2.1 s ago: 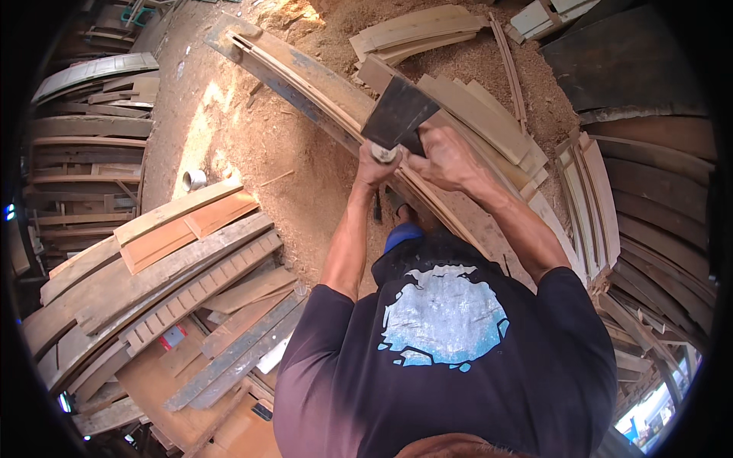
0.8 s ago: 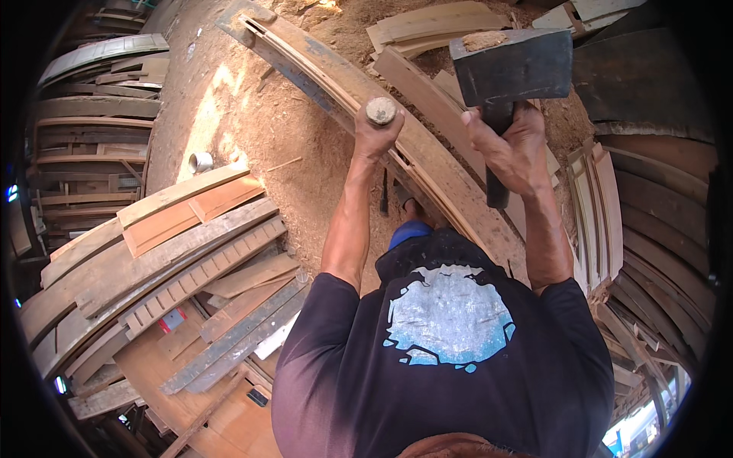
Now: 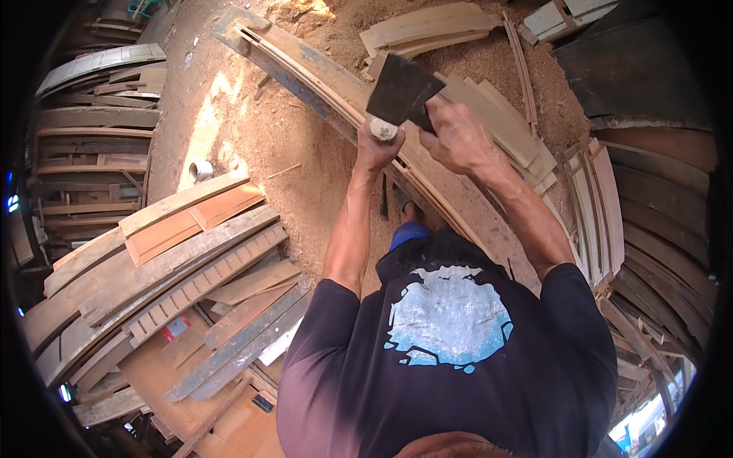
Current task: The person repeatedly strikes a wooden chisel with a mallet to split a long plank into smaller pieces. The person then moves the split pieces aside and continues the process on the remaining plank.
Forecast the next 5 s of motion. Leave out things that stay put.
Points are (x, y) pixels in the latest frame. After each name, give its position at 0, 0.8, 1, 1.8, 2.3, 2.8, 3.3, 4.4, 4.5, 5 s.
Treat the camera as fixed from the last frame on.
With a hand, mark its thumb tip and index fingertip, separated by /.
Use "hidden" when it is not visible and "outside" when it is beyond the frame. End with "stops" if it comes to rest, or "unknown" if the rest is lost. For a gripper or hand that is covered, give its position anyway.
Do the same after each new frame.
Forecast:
dark metal hatchet used as a mallet: (409, 96) (397, 134) (415, 104) (414, 111) (399, 120) (406, 112) (484, 89) (426, 103) (437, 96) (436, 103)
wide flat chisel with wooden handle: (384, 131) (386, 156) (377, 144) (401, 132) (388, 154) (378, 140) (385, 116) (401, 127) (394, 126) (378, 127)
left hand: (403, 127)/(395, 114) (404, 145)/(399, 134) (398, 136)/(389, 130) (417, 128)/(412, 115) (406, 148)/(401, 135) (400, 135)/(392, 123) (406, 114)/(396, 111) (421, 127)/(416, 110) (413, 128)/(408, 112) (401, 125)/(395, 118)
right hand: (427, 131)/(432, 120) (414, 155)/(419, 141) (416, 139)/(417, 123) (435, 131)/(443, 123) (413, 147)/(424, 139) (420, 149)/(420, 133) (462, 120)/(465, 111) (444, 137)/(446, 117) (439, 130)/(442, 108) (435, 135)/(436, 119)

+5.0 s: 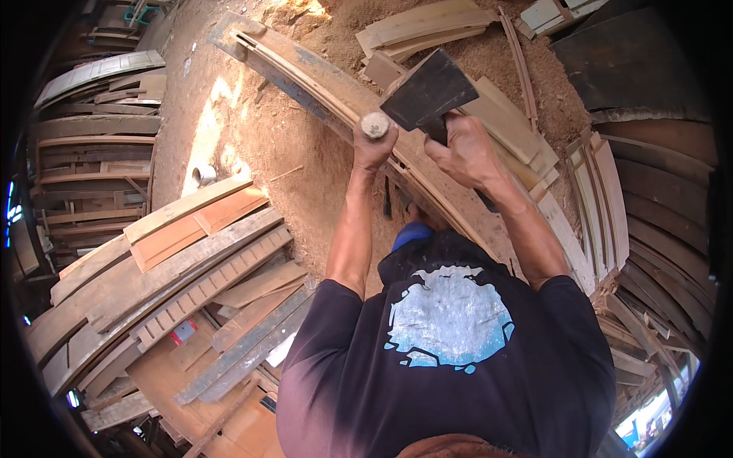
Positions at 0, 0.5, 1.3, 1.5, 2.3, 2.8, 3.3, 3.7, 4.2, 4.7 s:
dark metal hatchet used as a mallet: (431, 103) (406, 122) (432, 143) (399, 133) (425, 115) (393, 138) (428, 94) (407, 103) (452, 61) (443, 79)
wide flat chisel with wooden handle: (374, 128) (394, 148) (385, 156) (392, 162) (384, 152) (389, 155) (372, 128) (402, 134) (392, 126) (406, 132)
left hand: (398, 125)/(392, 119) (413, 139)/(404, 123) (405, 155)/(399, 141) (410, 160)/(403, 143) (401, 146)/(390, 141) (407, 151)/(400, 138) (394, 124)/(383, 121) (417, 132)/(408, 125) (410, 127)/(401, 121) (422, 133)/(414, 123)
right hand: (430, 135)/(431, 119) (428, 139)/(433, 125) (406, 155)/(405, 135) (419, 163)/(419, 145) (409, 146)/(406, 129) (417, 154)/(416, 139) (426, 134)/(426, 118) (433, 129)/(435, 114) (433, 99)/(440, 93) (429, 119)/(430, 94)

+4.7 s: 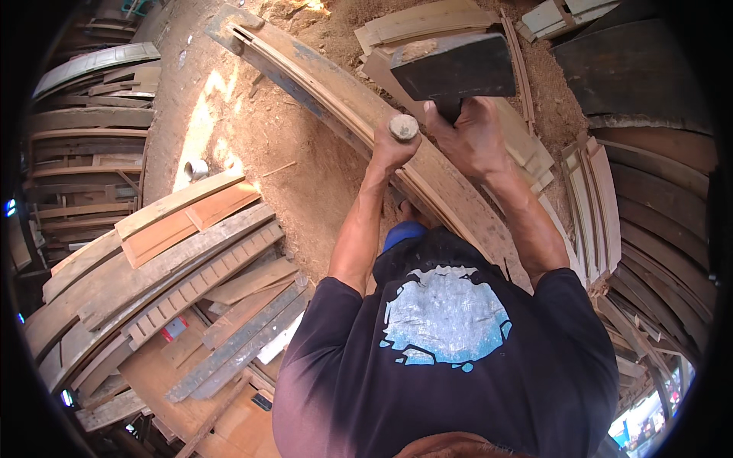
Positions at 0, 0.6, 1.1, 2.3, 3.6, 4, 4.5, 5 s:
dark metal hatchet used as a mallet: (450, 80) (406, 137) (404, 162) (437, 133) (406, 212) stops
wide flat chisel with wooden handle: (403, 131) (395, 143) (397, 171) (355, 128) (433, 194) (430, 187) (444, 190) (458, 205)
left hand: (420, 132)/(412, 122) (414, 145)/(406, 128) (412, 167)/(407, 151) (369, 134)/(357, 130) (423, 202)/(422, 185) (415, 196)/(412, 177) (432, 203)/(433, 180) (441, 218)/(445, 195)
right hand: (430, 119)/(432, 93) (432, 141)/(432, 128) (420, 166)/(423, 148) (448, 157)/(455, 139) (392, 176)/(387, 164) (386, 174)/(383, 161) (407, 181)/(401, 166) (417, 190)/(411, 176)

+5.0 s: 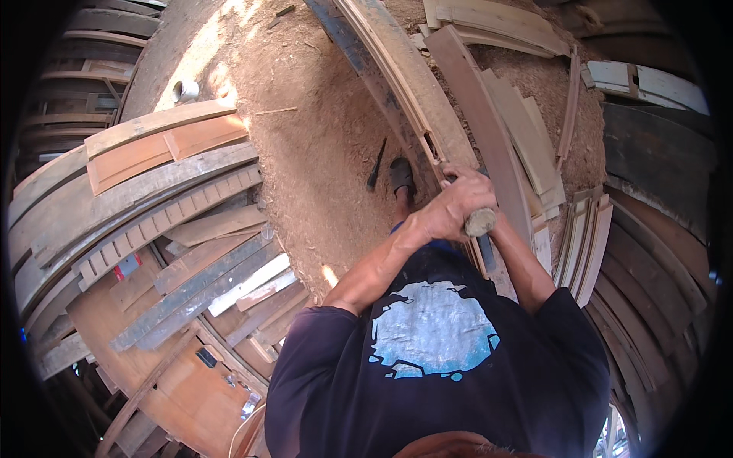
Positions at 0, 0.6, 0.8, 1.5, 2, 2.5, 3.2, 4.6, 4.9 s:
dark metal hatchet used as a mallet: (486, 246) (486, 205) (483, 205) (476, 193) hidden hidden (486, 207) (707, 246) hidden
wide flat chisel with wooden handle: (472, 212) (354, 211) (349, 203) (324, 172) (340, 159) stops
narrow dark chisel with wooden handle: (376, 167) (376, 167) (376, 167) (376, 167) (376, 167) (386, 168) (339, 165) (405, 99) (405, 105)
left hand: (473, 230)/(490, 212) (381, 222)/(384, 213) (376, 217)/(378, 212) (342, 198)/(343, 190) (378, 191)/(380, 186) (392, 184)/(392, 182) (370, 172)/(346, 153) (444, 95)/(435, 92) (440, 103)/(429, 105)
right hand: (450, 190)/(448, 172) (473, 226)/(485, 204) (471, 223)/(482, 197) (483, 229)/(494, 211) (487, 236)/(501, 225) (497, 239)/(509, 225) (477, 215)/(483, 202) (517, 128)/(524, 111) (511, 89)/(521, 65)

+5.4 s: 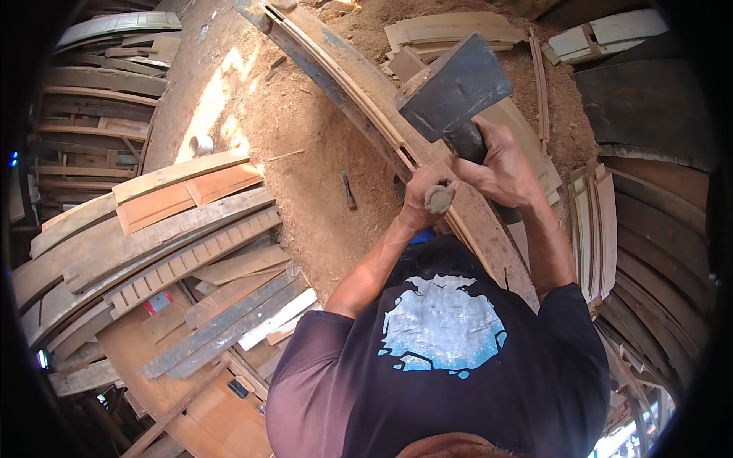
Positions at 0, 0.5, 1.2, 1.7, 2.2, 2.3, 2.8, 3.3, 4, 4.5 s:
dark metal hatchet used as a mallet: (456, 103) (495, 95) (505, 57) (476, 48) (436, 123) (439, 131) (434, 115) (482, 123) (528, 126) (532, 126)
narrow dark chisel with wooden handle: (435, 196) (427, 167) (383, 116) (402, 132) (421, 161) (434, 177) (413, 148) (454, 218) (363, 114) (381, 135)
left hand: (458, 191)/(454, 187) (451, 159)/(444, 154) (408, 107)/(402, 106) (425, 119)/(422, 118) (442, 150)/(440, 148) (444, 148)/(441, 151) (437, 142)/(434, 126) (467, 212)/(466, 210) (396, 104)/(378, 106) (409, 130)/(398, 129)
right hand: (453, 160)/(455, 143) (476, 151)/(478, 130) (471, 102)/(476, 82) (459, 98)/(469, 80) (469, 155)/(474, 137) (478, 165)/(478, 147) (461, 154)/(464, 139) (471, 182)/(473, 170) (490, 181)/(499, 166) (494, 181)/(503, 168)

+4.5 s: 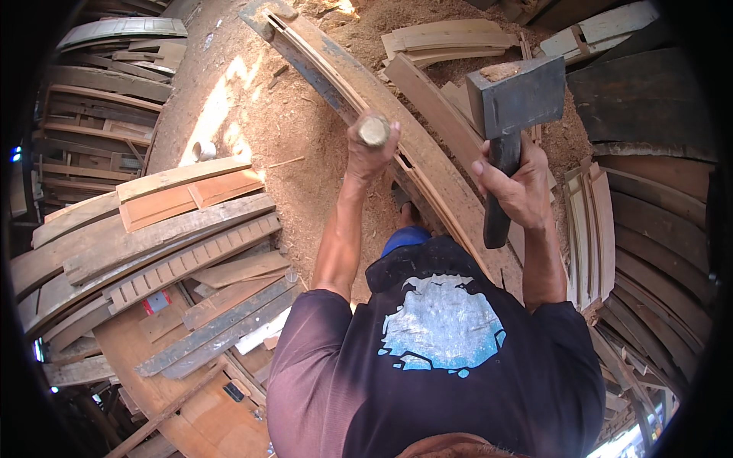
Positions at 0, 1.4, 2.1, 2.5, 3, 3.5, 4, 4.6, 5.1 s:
dark metal hatchet used as a mallet: (508, 112) (450, 141) (424, 133) (470, 199) (470, 194) (474, 166) (472, 146) (376, 104) (380, 75)
narrow dark chisel with wooden handle: (373, 134) (409, 164) (398, 156) (357, 111) (352, 110) (345, 107) (370, 145) (368, 129) (354, 111)
left hand: (399, 128)/(389, 127) (427, 162)/(432, 145) (416, 149)/(414, 130) (378, 108)/(370, 108) (353, 90)/(345, 92) (363, 95)/(358, 97) (391, 134)/(381, 133) (384, 117)/(377, 105) (376, 101)/(363, 94)
right hand: (474, 164)/(484, 155) (461, 171)/(461, 162) (446, 156)/(448, 146) (442, 191)/(452, 187) (440, 184)/(449, 179) (441, 171)/(449, 168) (434, 138)/(442, 122) (411, 115)/(403, 99) (398, 101)/(396, 90)

